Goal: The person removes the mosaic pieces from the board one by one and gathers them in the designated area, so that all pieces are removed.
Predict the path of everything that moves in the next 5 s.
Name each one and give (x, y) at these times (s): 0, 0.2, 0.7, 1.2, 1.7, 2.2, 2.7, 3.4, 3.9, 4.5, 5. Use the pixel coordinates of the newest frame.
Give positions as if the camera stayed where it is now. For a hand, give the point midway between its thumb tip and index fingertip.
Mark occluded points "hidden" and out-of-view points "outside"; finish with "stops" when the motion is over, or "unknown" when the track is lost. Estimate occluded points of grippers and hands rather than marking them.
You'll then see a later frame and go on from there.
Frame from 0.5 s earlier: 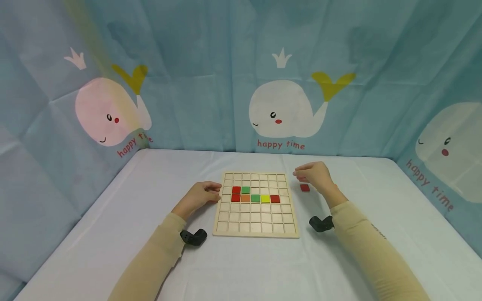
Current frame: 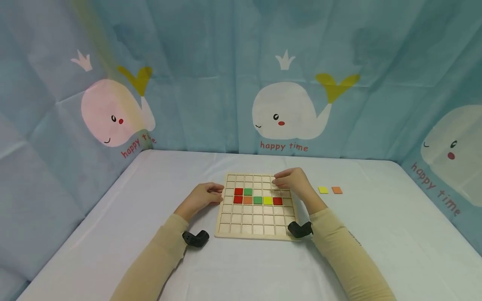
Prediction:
right hand: (270, 179) (265, 181) (249, 184) (245, 187) stops

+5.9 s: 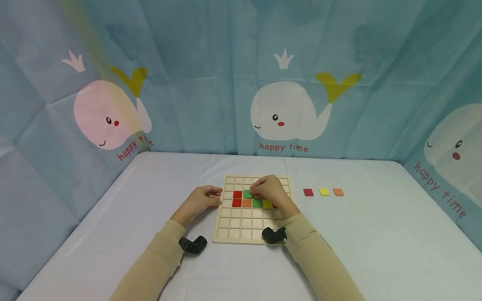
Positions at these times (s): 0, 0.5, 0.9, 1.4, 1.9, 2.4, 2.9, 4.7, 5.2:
green square tile: (248, 194) (250, 192) (259, 186) (283, 182) (307, 182) (322, 184) (333, 183) (352, 192) (352, 194)
right hand: (244, 191) (247, 189) (258, 182) (283, 178) (304, 178) (320, 180) (332, 180) (353, 190) (342, 178)

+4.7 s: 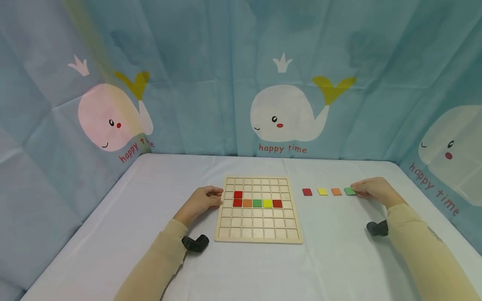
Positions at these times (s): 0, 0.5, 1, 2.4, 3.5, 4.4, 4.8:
right hand: (350, 189) (339, 177) (294, 178) (239, 192) (234, 194) (233, 192) (237, 189)

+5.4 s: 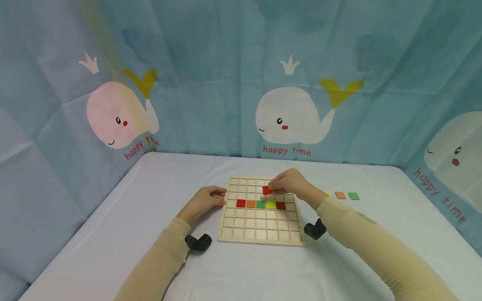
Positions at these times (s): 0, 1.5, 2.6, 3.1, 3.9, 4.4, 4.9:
red square tile: (267, 190) (324, 184) hidden (369, 195) stops
right hand: (264, 186) (322, 179) unknown

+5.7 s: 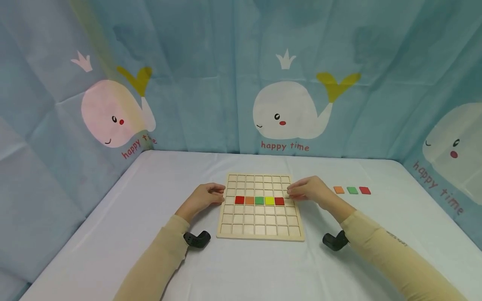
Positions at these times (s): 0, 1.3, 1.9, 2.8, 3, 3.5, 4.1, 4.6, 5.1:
dark red square tile: (279, 201) (279, 200) (290, 199) (311, 202) stops
right hand: (284, 192) (277, 198) (287, 196) (309, 200) (310, 200) (312, 200) (313, 202) (313, 202) (302, 196)

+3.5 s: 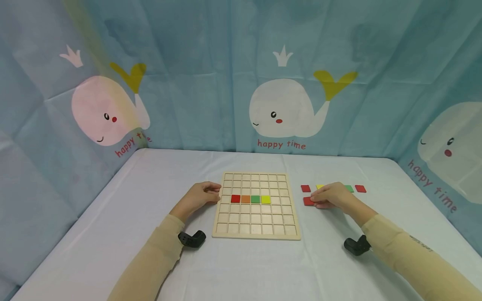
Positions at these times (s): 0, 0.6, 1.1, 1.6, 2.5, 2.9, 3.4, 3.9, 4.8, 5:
right hand: (308, 199) (309, 200) (309, 200) (299, 195) (268, 196) (265, 200) (264, 199) (264, 198) stops

